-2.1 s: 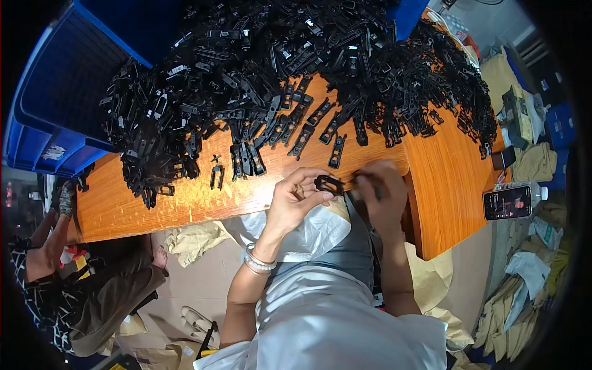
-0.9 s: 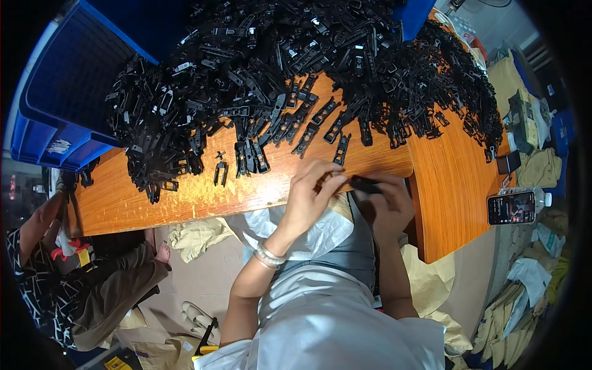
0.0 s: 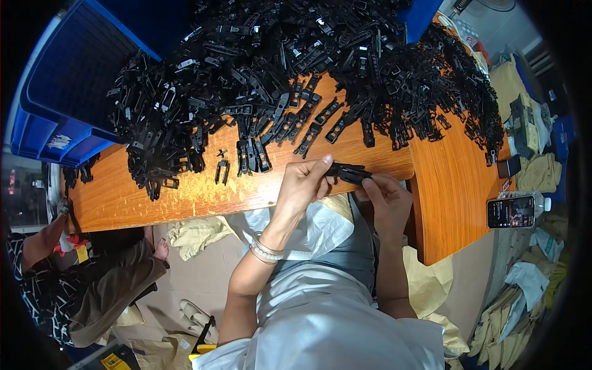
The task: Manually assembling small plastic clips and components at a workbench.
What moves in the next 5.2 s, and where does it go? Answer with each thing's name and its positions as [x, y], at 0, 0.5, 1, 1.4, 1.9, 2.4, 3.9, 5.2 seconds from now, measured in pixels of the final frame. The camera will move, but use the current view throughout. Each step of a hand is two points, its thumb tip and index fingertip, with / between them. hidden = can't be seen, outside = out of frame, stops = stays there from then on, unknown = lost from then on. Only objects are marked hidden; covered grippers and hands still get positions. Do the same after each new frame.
black plastic clip frame: [354, 176] [349, 173] [366, 159] [369, 161] [348, 174] [331, 188] hidden hidden
black perforated clip plate: [345, 169] [347, 170] [366, 159] [369, 161] [348, 174] [331, 188] hidden hidden
black plastic clip lever: hidden hidden hidden [354, 83] [344, 160] [330, 182] hidden hidden
left hand: [326, 156]/[335, 181] [359, 179]/[358, 179] [376, 72]/[375, 66] [345, 90]/[348, 84] [339, 184]/[341, 158] [323, 201]/[326, 178] [242, 153]/[231, 145] [345, 200]/[348, 177]
right hand: [364, 183]/[363, 181] [360, 183]/[360, 174] [379, 167]/[376, 159] [382, 170]/[381, 160] [358, 184]/[362, 165] [349, 188]/[345, 168] [383, 142]/[394, 140] [355, 201]/[355, 189]

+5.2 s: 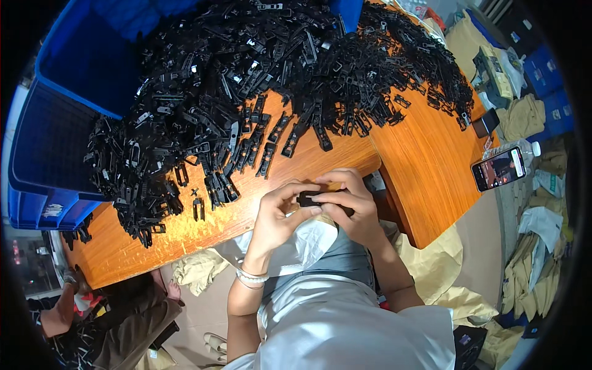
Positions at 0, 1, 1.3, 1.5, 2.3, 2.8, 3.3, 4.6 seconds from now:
black plastic clip frame: [312, 199] [311, 175] [303, 177] [308, 177] [321, 162] [308, 191] [306, 201] hidden
black plastic clip lever: hidden hidden hidden hidden hidden [308, 178] [293, 184] hidden
left hand: [315, 209]/[313, 187] [286, 168]/[295, 185] [312, 174]/[314, 180] [317, 176]/[318, 184] [288, 85]/[278, 91] [291, 203]/[300, 170] [287, 202]/[294, 195] [182, 183]/[176, 181]
right hand: [324, 208]/[320, 197] [326, 175]/[324, 172] [324, 183]/[324, 179] [326, 182]/[323, 172] [335, 168]/[334, 160] [321, 195]/[321, 181] [319, 206]/[316, 190] [343, 139]/[344, 135]

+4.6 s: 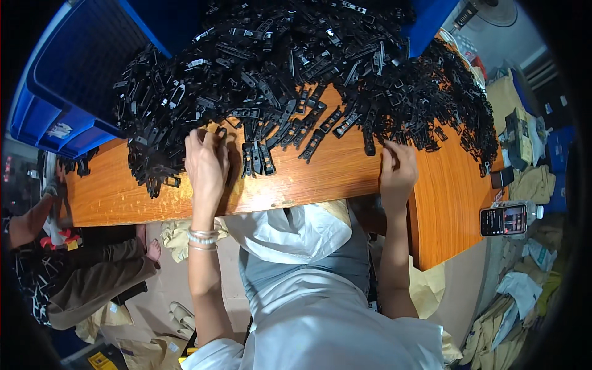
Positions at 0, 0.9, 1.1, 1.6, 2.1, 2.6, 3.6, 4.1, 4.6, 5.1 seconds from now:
black plastic clip frame: [219, 135] [329, 197] [328, 189] [381, 172] [360, 167] [358, 171] [355, 159] [349, 175] [339, 188] [320, 201]
black perforated clip plate: [347, 124] [347, 124] [347, 124] [347, 124] [350, 162] [356, 167] [355, 159] [349, 175] [339, 188] [320, 201]
black plastic clip lever: hidden hidden hidden hidden hidden hidden hidden [352, 161] [339, 176] [320, 197]
left hand: [218, 141]/[212, 136] [321, 185]/[341, 180] [324, 182]/[341, 176] [338, 135]/[336, 131] [343, 149]/[340, 174] [351, 159]/[347, 180] [355, 79]/[346, 80] [346, 160]/[343, 158] [334, 197]/[331, 179] [306, 203]/[312, 183]
right hand: [385, 149]/[387, 146] [343, 198]/[338, 194] [339, 201]/[339, 193] [388, 183]/[386, 174] [373, 175]/[372, 169] [366, 177]/[365, 173] [366, 169]/[366, 162] [363, 182]/[365, 169] [353, 192]/[352, 170] [337, 206]/[330, 190]

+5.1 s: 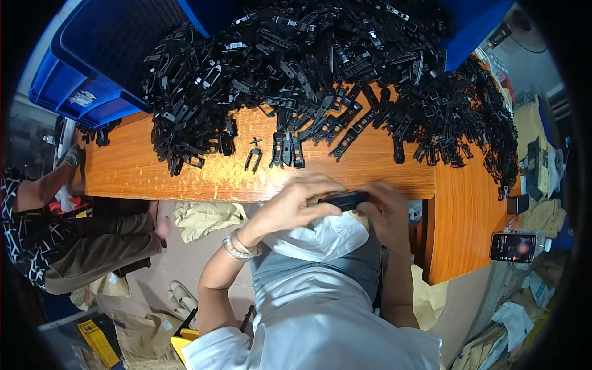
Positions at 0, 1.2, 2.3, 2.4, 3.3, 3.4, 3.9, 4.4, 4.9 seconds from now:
black plastic clip frame: hidden [318, 149] [385, 181] [387, 179] [366, 175] [369, 174] [386, 162] [387, 164] [365, 181]
black perforated clip plate: [344, 143] [344, 143] [347, 139] [349, 140] [367, 172] [369, 172] [388, 161] [389, 164] [367, 181]
black plastic clip lever: hidden hidden hidden hidden hidden hidden hidden [364, 96] [365, 170]
left hand: [330, 200]/[338, 181] [318, 158]/[319, 133] [344, 149]/[338, 145] [342, 149]/[337, 145] [372, 182]/[371, 185] [374, 182]/[373, 185] [389, 86]/[387, 86] [360, 104]/[356, 98] [358, 188]/[361, 169]
right hand: [359, 208]/[355, 191] [417, 164]/[419, 162] [393, 189]/[394, 184] [396, 185]/[395, 181] [377, 188]/[379, 177] [382, 187]/[382, 175] [396, 171]/[397, 164] [393, 175]/[397, 166] [377, 189]/[382, 173]

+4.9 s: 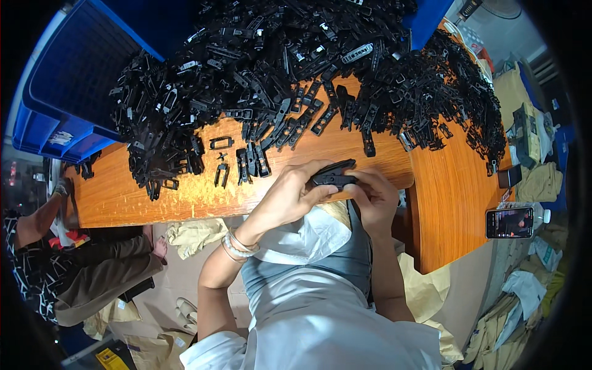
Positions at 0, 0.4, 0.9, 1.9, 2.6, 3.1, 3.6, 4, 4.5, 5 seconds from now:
black plastic clip frame: [335, 180] [327, 189] [302, 215] hidden hidden hidden hidden hidden hidden hidden
black perforated clip plate: [335, 180] [328, 189] [302, 215] hidden hidden hidden hidden hidden hidden hidden
black plastic clip lever: [334, 168] [327, 184] [302, 215] hidden hidden hidden hidden hidden hidden hidden
black plastic clip frame: [221, 143] [221, 143] [255, 151] [333, 169] [324, 183] [334, 178] [306, 187] [307, 189] [349, 160] [343, 160]
black perforated clip plate: [262, 163] [262, 163] [262, 163] [262, 163] [262, 163] [258, 163] [295, 184] [303, 188] [348, 160] [342, 160]
left hand: [329, 188]/[330, 168] [320, 200]/[325, 180] [234, 159]/[240, 151] [340, 181]/[333, 154] [324, 195]/[325, 175] [270, 172]/[262, 173] [278, 178]/[285, 187] [317, 191]/[315, 194] [347, 122]/[341, 126] [330, 84]/[322, 78]
right hand: [350, 186]/[352, 169] [346, 191]/[342, 174] [320, 212]/[311, 202] [359, 181]/[360, 171] [338, 195]/[335, 186] [341, 190]/[339, 184] [320, 191]/[320, 189] [327, 193]/[324, 189] [359, 169]/[356, 162] [356, 167]/[357, 161]

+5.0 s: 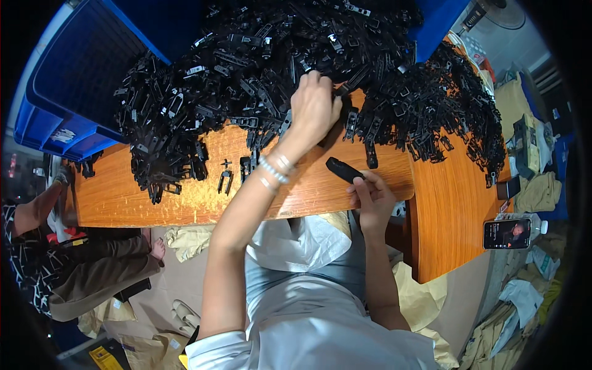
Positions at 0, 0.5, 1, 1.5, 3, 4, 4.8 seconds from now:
black plastic clip frame: [344, 170] [326, 197] [329, 202] [317, 210] hidden hidden hidden
black perforated clip plate: [344, 170] [325, 197] [328, 203] [315, 211] hidden hidden hidden
black plastic clip lever: hidden [307, 176] [314, 189] [316, 205] hidden hidden hidden
left hand: [334, 94]/[326, 88] [312, 193]/[318, 176] [313, 205]/[319, 194] [315, 224]/[317, 198] [248, 135]/[244, 132] [217, 128]/[213, 128] [224, 184]/[231, 172]
right hand: [357, 178]/[358, 171] [341, 199]/[341, 184] [336, 208]/[338, 193] [340, 212]/[329, 193] [331, 222]/[322, 218] [326, 224]/[318, 220] [255, 221]/[240, 226]

